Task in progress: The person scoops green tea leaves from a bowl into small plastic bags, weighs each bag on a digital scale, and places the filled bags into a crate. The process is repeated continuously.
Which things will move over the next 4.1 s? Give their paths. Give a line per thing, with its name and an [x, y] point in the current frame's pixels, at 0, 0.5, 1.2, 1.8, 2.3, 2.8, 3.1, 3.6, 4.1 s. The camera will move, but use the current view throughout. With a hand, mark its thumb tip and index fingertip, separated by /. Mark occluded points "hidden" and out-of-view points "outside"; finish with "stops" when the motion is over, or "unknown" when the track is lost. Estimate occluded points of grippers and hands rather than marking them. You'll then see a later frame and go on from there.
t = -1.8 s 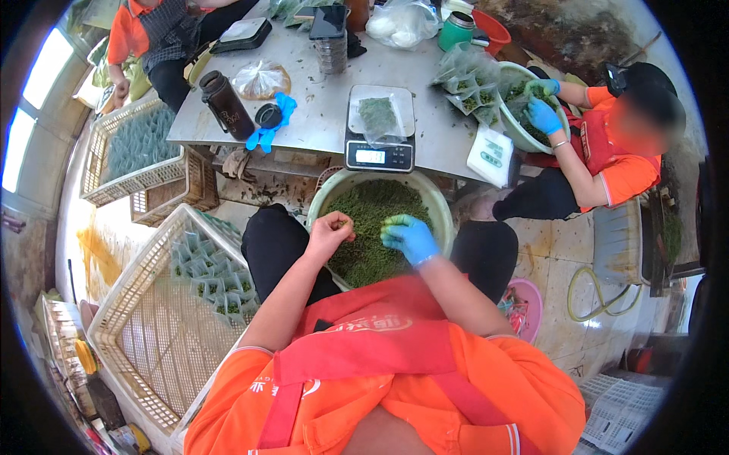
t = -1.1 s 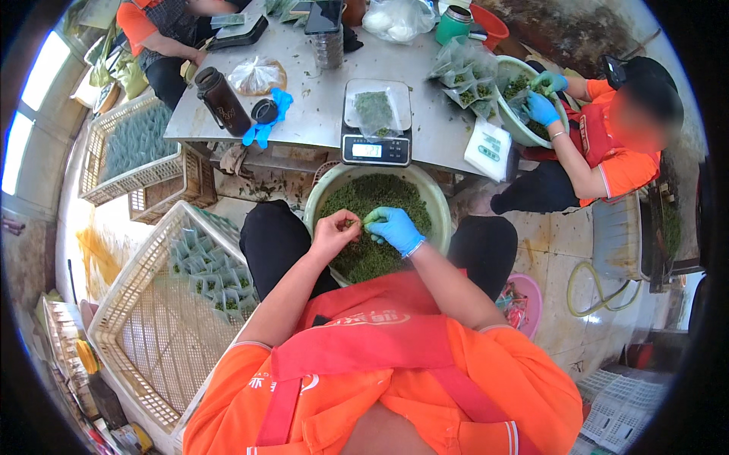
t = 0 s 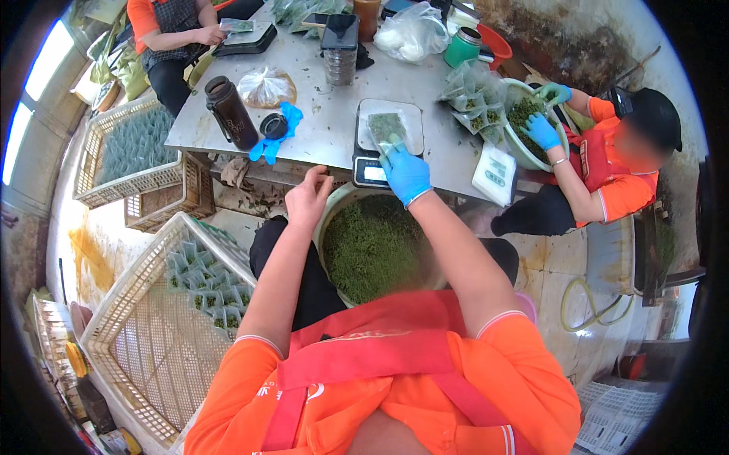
small plastic bag of tea leaves: [387, 130] [345, 168] [326, 168] [306, 174] [153, 295] [162, 277] hidden hidden hidden
small plastic bag of tea leaves: hidden hidden [456, 90] [385, 127] [392, 131] stops
left hand: [330, 180]/[322, 169] [341, 191]/[329, 165] [335, 180]/[315, 165] [304, 175]/[292, 165] [155, 293]/[151, 296] [168, 273]/[157, 278] [201, 243]/[187, 232] [361, 241]/[364, 222] [385, 229]/[384, 207]
right hand: [384, 159]/[384, 145] [343, 186]/[336, 178] [442, 94]/[443, 81] [384, 163]/[386, 146] [394, 231]/[389, 225] [391, 256]/[393, 241] [376, 275]/[377, 265] [398, 169]/[393, 146] [402, 187]/[400, 176]

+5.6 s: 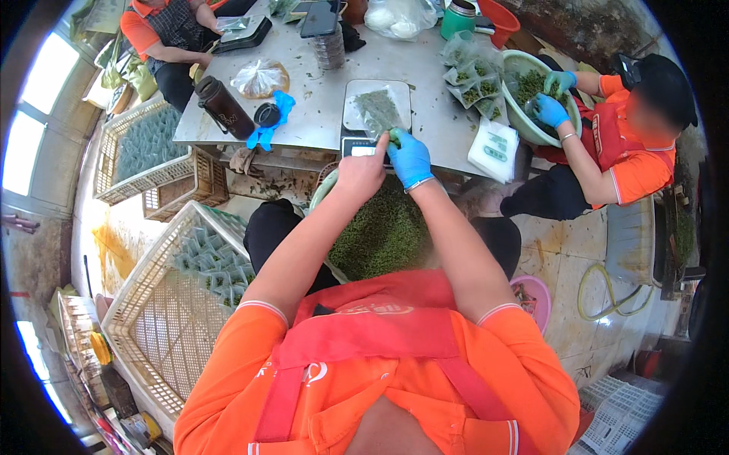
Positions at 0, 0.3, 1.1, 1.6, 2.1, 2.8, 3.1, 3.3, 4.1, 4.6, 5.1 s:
small plastic bag of tea leaves: [378, 111] [378, 111] [378, 111] [365, 107] [320, 152] [308, 146] [302, 149] [302, 150] [221, 181] [186, 280] hidden
small plastic bag of tea leaves: hidden hidden hidden hidden hidden hidden [455, 72] [455, 76] [362, 122] stops
left hand: [377, 170]/[383, 135] [377, 162]/[388, 136] [356, 203]/[354, 198] [324, 159]/[317, 146] [323, 168]/[307, 144] [317, 154]/[292, 142] [310, 155]/[290, 147] [310, 154]/[292, 147] [216, 193]/[219, 189] [198, 281]/[192, 287] [183, 270]/[176, 271]
right hand: [388, 141]/[389, 132] [396, 175]/[395, 174] [403, 178]/[401, 165] [373, 129]/[372, 123] [325, 169]/[317, 160] [344, 116]/[345, 95] [358, 148]/[356, 136] [446, 94]/[455, 79] [381, 159]/[377, 140] [389, 217]/[383, 205] [386, 250]/[386, 229]

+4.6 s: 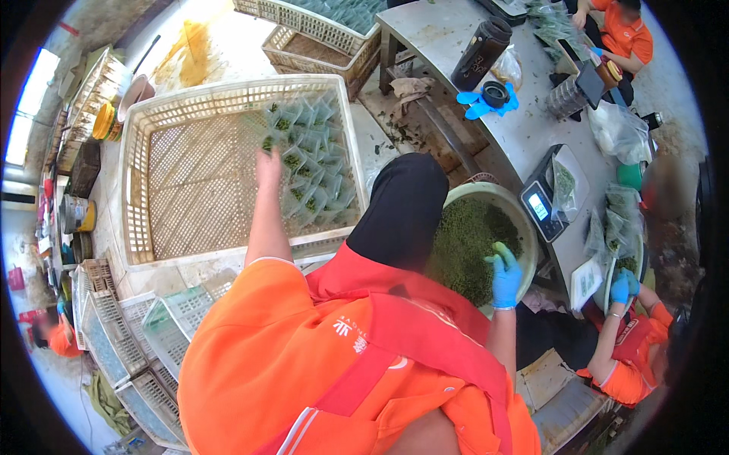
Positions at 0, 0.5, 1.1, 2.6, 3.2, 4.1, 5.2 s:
left hand: [276, 145]/[261, 143] [283, 126]/[270, 120] [476, 263]/[482, 248] [477, 243]/[480, 236] [469, 241]/[476, 231] [482, 240]/[480, 244] [492, 171]/[485, 170]
right hand: [495, 258]/[498, 245] [457, 272]/[470, 257] [497, 259]/[506, 251] [516, 254]/[516, 248] [539, 217]/[543, 209] [516, 253]/[516, 249] [542, 234]/[551, 225]

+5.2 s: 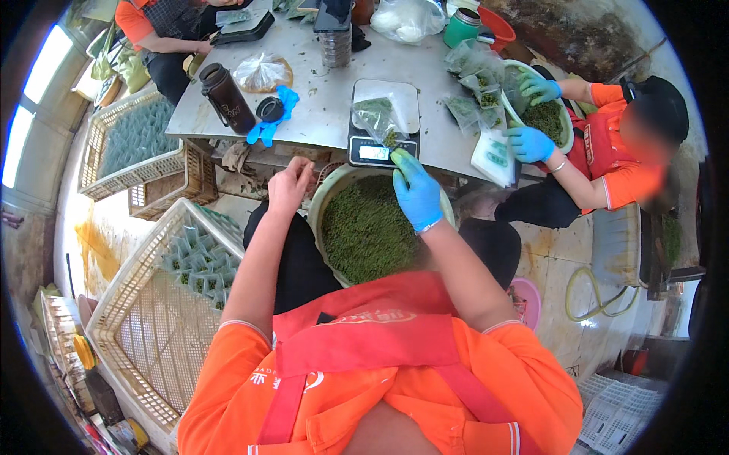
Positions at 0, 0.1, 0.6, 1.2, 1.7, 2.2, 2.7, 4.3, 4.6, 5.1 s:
small plastic bag of tea leaves: [375, 117] [376, 118] [329, 143] [338, 157] [330, 153] [179, 239] [178, 278] hidden hidden hidden
small plastic bag of tea leaves: [462, 114] [462, 114] [462, 114] [462, 114] [463, 111] [380, 113] stops
left hand: [315, 167]/[312, 170] [322, 168]/[317, 165] [334, 164]/[316, 149] [332, 173]/[326, 150] [328, 159]/[318, 150] [179, 244]/[176, 241] [183, 279]/[173, 283] [371, 225]/[374, 221] [371, 226]/[372, 220] [353, 211]/[359, 224]
right hand: [397, 170]/[397, 155] [391, 161]/[389, 146] [338, 160]/[333, 154] [334, 174]/[329, 165] [467, 116]/[465, 108] [401, 138]/[396, 122] [398, 210]/[392, 200] [388, 212]/[385, 214] [386, 220]/[380, 216] [403, 157]/[396, 149]

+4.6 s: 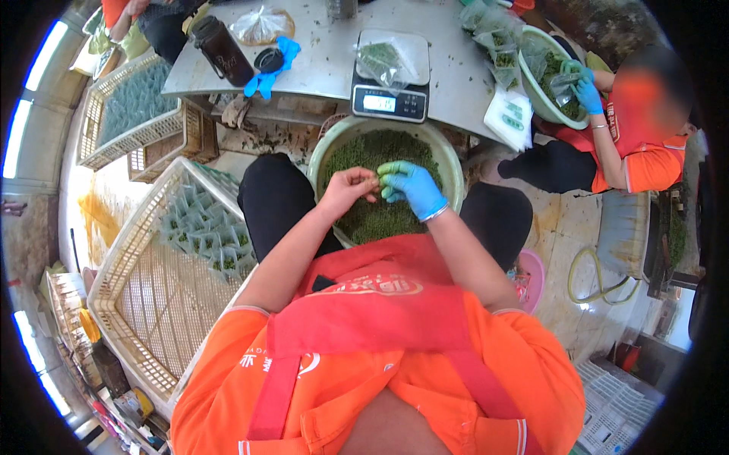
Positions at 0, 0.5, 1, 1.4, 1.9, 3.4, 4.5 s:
small plastic bag of tea leaves: [384, 64] [384, 64] [384, 64] [384, 64] [380, 62] [315, 101] [205, 260]
small plastic bag of tea leaves: [506, 75] [506, 75] [506, 75] [506, 75] [506, 75] [495, 49] [385, 68]
left hand: [373, 181]/[375, 176] [355, 165]/[360, 179] [366, 167]/[370, 184] [365, 174]/[370, 178] [316, 109]/[312, 102] [323, 111]/[297, 94] [205, 259]/[196, 264]
right hand: [389, 175]/[383, 171] [409, 109]/[401, 100] [382, 190]/[377, 185] [412, 105]/[409, 93] [394, 104]/[391, 85] [473, 46]/[474, 47] [422, 144]/[418, 130]

